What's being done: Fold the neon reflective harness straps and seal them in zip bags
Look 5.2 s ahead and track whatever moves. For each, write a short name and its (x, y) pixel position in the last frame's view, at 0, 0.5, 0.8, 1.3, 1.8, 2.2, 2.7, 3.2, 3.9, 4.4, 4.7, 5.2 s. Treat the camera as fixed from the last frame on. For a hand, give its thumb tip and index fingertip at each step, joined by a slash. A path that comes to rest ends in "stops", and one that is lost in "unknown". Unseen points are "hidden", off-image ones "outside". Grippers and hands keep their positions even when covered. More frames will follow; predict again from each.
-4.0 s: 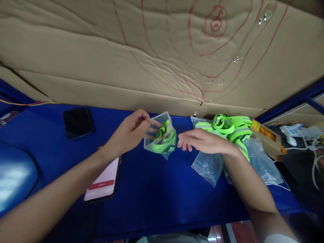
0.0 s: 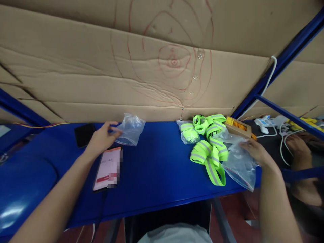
clear zip bag with red seal line: (240, 165) (204, 148) (138, 146) (160, 147) (129, 143) (157, 131) (152, 146) (145, 143) (143, 125) (133, 127) (134, 131) (129, 132)
clear zip bag: (130, 130) (129, 133) (129, 146) stops
clear zip bag: (230, 138) (191, 102) (129, 112) (146, 125) (124, 119) (137, 119) (135, 135) (129, 130) (131, 135) (134, 137) (133, 136) hidden
left hand: (123, 132)/(118, 126) (124, 135)/(120, 137) (124, 136)/(124, 140) (136, 145)/(139, 144) (125, 141)/(129, 137) (128, 141)/(137, 136) (124, 134)/(124, 127) (110, 124)/(124, 128) (114, 129)/(116, 126) (122, 133)/(122, 133) (119, 133)/(119, 131) (115, 131)/(115, 126)
right hand: (239, 143)/(243, 143) (201, 111)/(208, 104) (137, 121)/(143, 121) (155, 127)/(159, 126) (136, 119)/(138, 120) (149, 115)/(150, 112) (145, 129)/(145, 127) (141, 124)/(141, 123) (132, 111)/(121, 109) (125, 106)/(114, 106) (124, 124)/(133, 117) (119, 141)/(120, 133)

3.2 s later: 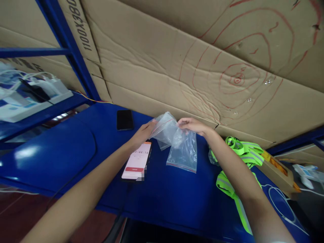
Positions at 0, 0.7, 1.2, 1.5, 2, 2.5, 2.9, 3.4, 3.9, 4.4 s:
clear zip bag with red seal line: (183, 149) (185, 130) (179, 129) (174, 133) (169, 132) stops
clear zip bag: (165, 129) (165, 134) (166, 136) (166, 136) hidden hidden hidden hidden hidden hidden
clear zip bag: (214, 157) (214, 157) (214, 157) (214, 157) (214, 157) (222, 151) (199, 161) (198, 167) (197, 167) (206, 160)
neon reflective harness: (214, 157) (214, 157) (214, 157) (214, 157) (214, 157) (221, 153) (192, 161) (190, 168) (186, 169) (196, 162)
left hand: (158, 119)/(162, 125) (155, 124)/(155, 121) (159, 130)/(157, 129) (156, 128)/(155, 126) (154, 125)/(153, 120) (160, 132)/(160, 129) (184, 153)/(182, 149) (194, 171)/(188, 164) (192, 162)/(187, 167) (189, 155)/(185, 157)
right hand: (179, 127)/(178, 126) (174, 112)/(166, 107) (172, 105)/(164, 103) (165, 122)/(171, 117) (153, 136)/(154, 128) (213, 152)/(209, 142) (202, 149)/(196, 147) (187, 160)/(192, 166) (188, 161)/(190, 165) (206, 157)/(207, 163)

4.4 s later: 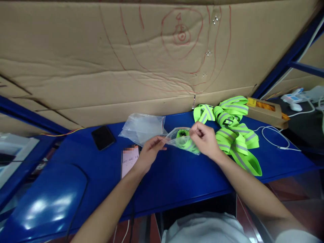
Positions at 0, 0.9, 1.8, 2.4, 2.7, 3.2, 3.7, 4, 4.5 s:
neon reflective harness: (236, 147) (236, 147) (236, 147) (236, 147) (236, 147) (233, 144) (204, 168) (197, 170) (190, 177)
clear zip bag: (182, 140) (220, 91) (202, 60) (144, 128) (141, 128) (136, 127) stops
neon reflective harness: (186, 142) (215, 104) stops
left hand: (169, 142)/(168, 145) (166, 143)/(171, 141) (152, 138)/(145, 126) (139, 131)/(135, 119) (138, 134)/(135, 128) (154, 144)/(153, 133) (197, 162)/(198, 144) (188, 158)/(185, 146) (179, 146)/(180, 150)
right hand: (187, 135)/(190, 140) (227, 78)/(234, 92) (211, 58)/(210, 60) (145, 139)/(148, 138) (146, 144)/(143, 133) (224, 154)/(230, 138) (206, 174)/(203, 158) (205, 190)/(197, 175) (185, 162)/(179, 146)

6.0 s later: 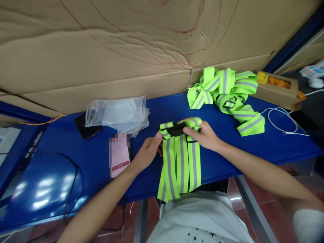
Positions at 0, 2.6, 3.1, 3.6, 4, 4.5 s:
neon reflective harness: (180, 155) hidden (196, 161) (195, 157) (192, 156) (194, 150)

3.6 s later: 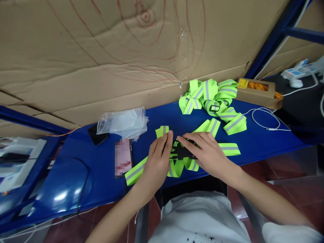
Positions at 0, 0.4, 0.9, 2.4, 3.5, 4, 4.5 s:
neon reflective harness: (181, 153) (181, 153) (171, 143) (171, 148) (178, 153) (177, 153) (175, 149)
left hand: (163, 154)/(174, 133) (168, 143)/(173, 121) (159, 138)/(164, 109) (176, 134)/(175, 128) (183, 140)/(181, 129) (176, 133)/(177, 124) (169, 132)/(168, 127)
right hand: (194, 146)/(180, 139) (183, 139)/(172, 130) (168, 119)/(164, 93) unknown

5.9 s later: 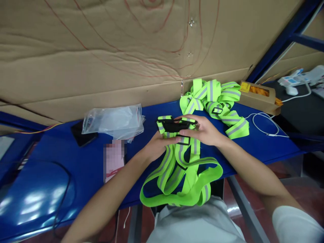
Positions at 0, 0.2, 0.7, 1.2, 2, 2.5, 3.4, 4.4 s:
neon reflective harness: (179, 159) (182, 163) (175, 158) (174, 162) (175, 161) (168, 158) (170, 150) (171, 146)
left hand: (182, 140)/(181, 129) (184, 147)/(184, 134) (175, 140)/(178, 133) (157, 152)/(179, 142) (171, 155)/(182, 140) (173, 145)/(178, 137) (170, 149)/(173, 138) (121, 156)/(119, 143)
right hand: (179, 134)/(172, 122) (186, 137)/(173, 133) (179, 147)/(168, 116) (179, 150)/(165, 140) (175, 140)/(174, 125) (180, 146)/(171, 139) (184, 147)/(169, 135) (175, 140)/(173, 126)

